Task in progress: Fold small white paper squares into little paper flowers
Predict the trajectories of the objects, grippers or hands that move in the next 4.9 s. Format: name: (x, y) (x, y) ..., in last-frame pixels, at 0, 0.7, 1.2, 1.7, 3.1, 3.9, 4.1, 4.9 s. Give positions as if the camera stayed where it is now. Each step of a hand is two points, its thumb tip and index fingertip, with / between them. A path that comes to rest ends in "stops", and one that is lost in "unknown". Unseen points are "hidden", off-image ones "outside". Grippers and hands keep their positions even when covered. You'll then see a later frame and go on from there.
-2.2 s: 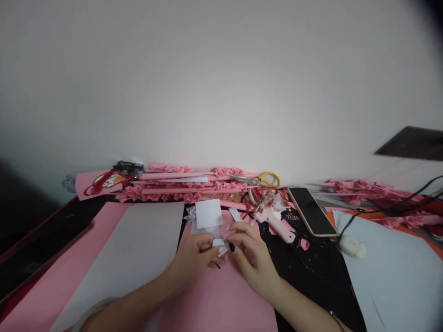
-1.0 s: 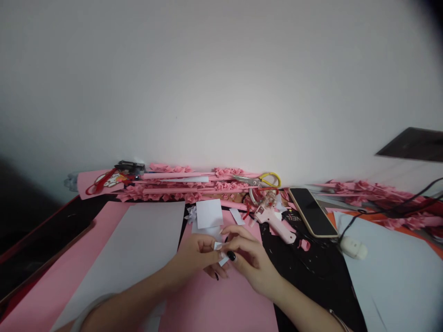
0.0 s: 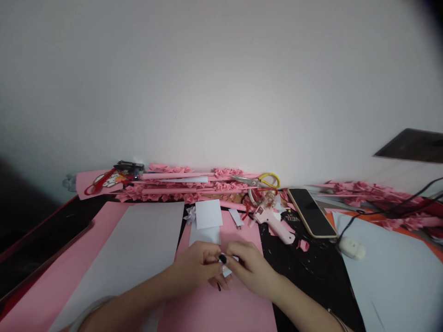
small folded white paper: (226, 267) (223, 252) (226, 246) (223, 248) (221, 252) (225, 254) (226, 265) (221, 239)
left hand: (229, 268)/(231, 271) (221, 260)/(213, 269) (223, 253)/(217, 251) (225, 248)/(227, 256) (225, 249)/(225, 262) (227, 257)/(229, 266) (230, 267)/(228, 277) (221, 241)/(224, 247)
right hand: (224, 255)/(233, 271) (229, 255)/(235, 262) (232, 243)/(234, 254) (231, 245)/(236, 259) (231, 250)/(221, 250) (240, 239)/(230, 241) (226, 254)/(234, 266) (239, 237)/(232, 236)

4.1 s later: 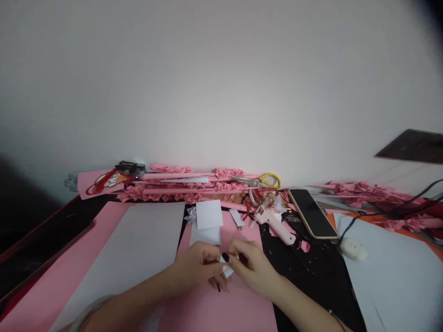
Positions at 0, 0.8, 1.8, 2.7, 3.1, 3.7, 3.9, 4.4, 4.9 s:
small folded white paper: (226, 266) (222, 239) (225, 243) (225, 244) (224, 244) (224, 243) (224, 245) (224, 248) (223, 250)
left hand: (230, 268)/(228, 278) (222, 241)/(225, 248) (220, 240)/(225, 256) (219, 238)/(224, 256) (220, 240)/(224, 257) (218, 249)/(225, 256) (218, 250)/(223, 259) (218, 252)/(221, 259) (216, 253)/(219, 259)
right hand: (226, 254)/(234, 266) (240, 237)/(233, 236) (231, 242)/(231, 247) (232, 243)/(231, 247) (231, 242)/(232, 246) (229, 242)/(231, 247) (227, 245)/(231, 250) (228, 248)/(228, 254) (227, 250)/(231, 268)

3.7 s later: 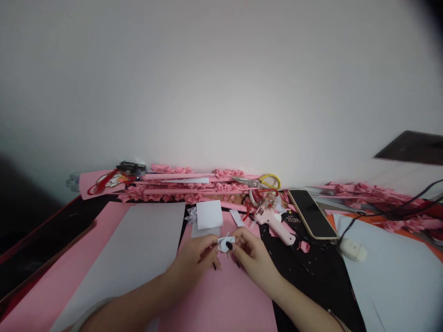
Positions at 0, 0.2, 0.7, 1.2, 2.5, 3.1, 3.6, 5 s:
small folded white paper: (224, 243) (224, 245) (224, 248) (224, 250) (224, 251) (223, 265) (222, 247) (222, 244)
left hand: (218, 249)/(225, 256) (218, 250)/(224, 259) (219, 252)/(221, 259) (216, 253)/(220, 259) (227, 263)/(224, 241) (227, 277)/(231, 245) (227, 254)/(227, 249) (224, 249)/(228, 247)
right hand: (229, 242)/(231, 247) (227, 245)/(231, 250) (228, 248)/(229, 254) (227, 250)/(231, 268) (229, 251)/(232, 267) (226, 258)/(223, 277) (230, 246)/(234, 258) (231, 244)/(227, 236)

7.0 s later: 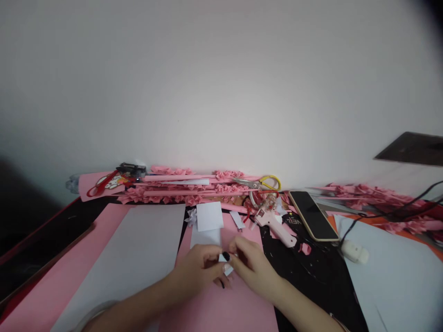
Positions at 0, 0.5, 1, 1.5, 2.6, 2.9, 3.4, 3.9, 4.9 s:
small folded white paper: (226, 265) (228, 260) (226, 258) (226, 258) (228, 261) (228, 256) (227, 256) (226, 267) (222, 246)
left hand: (231, 266)/(233, 271) (231, 261)/(228, 270) (230, 259)/(228, 275) (231, 256)/(227, 273) (231, 258)/(228, 274) (231, 257)/(227, 271) (229, 256)/(229, 269) (234, 275)/(234, 278) (227, 249)/(228, 254)
right hand: (229, 254)/(234, 260) (234, 246)/(234, 261) (232, 253)/(219, 242) (235, 253)/(220, 244) (236, 248)/(222, 254) (240, 244)/(220, 247) (229, 246)/(232, 249) (226, 258)/(237, 274) (237, 243)/(227, 243)

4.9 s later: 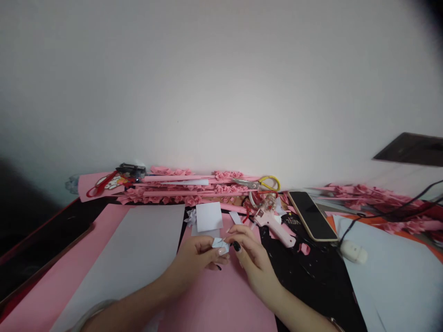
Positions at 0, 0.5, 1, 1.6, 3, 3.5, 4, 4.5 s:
left hand: (227, 249)/(227, 254) (227, 250)/(228, 258) (227, 251)/(226, 258) (228, 256)/(229, 265) (219, 272)/(223, 269) (224, 250)/(231, 255) (224, 245)/(230, 252) (221, 240)/(226, 249)
right hand: (237, 243)/(226, 243) (235, 247)/(222, 249) (238, 252)/(219, 245) (235, 245)/(231, 249) (233, 251)/(237, 266) (232, 249)/(238, 265) (237, 250)/(223, 243) (232, 259)/(218, 243)

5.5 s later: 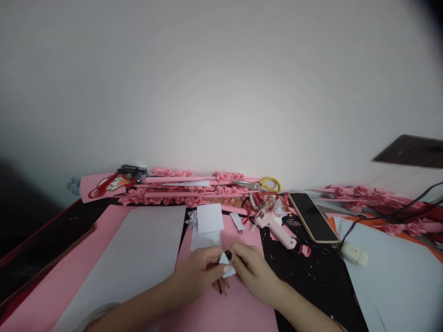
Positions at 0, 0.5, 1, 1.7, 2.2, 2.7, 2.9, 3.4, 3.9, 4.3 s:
small folded white paper: (227, 265) (228, 267) (226, 265) (227, 266) (227, 258) (226, 257) (224, 254) (221, 251) (229, 266) (229, 271)
left hand: (232, 266)/(228, 273) (227, 269)/(225, 284) (231, 265)/(224, 280) (232, 265)/(225, 279) (230, 260)/(230, 273) (229, 257)/(228, 275) (228, 252)/(227, 270) (228, 252)/(228, 265) (231, 266)/(229, 282) (232, 271)/(229, 286)
right hand: (230, 254)/(238, 271) (226, 259)/(226, 261) (235, 258)/(224, 264) (226, 256)/(236, 267) (229, 247)/(226, 252) (230, 246)/(229, 260) (237, 244)/(223, 252) (236, 258)/(221, 252) (231, 252)/(233, 268) (231, 257)/(239, 274)

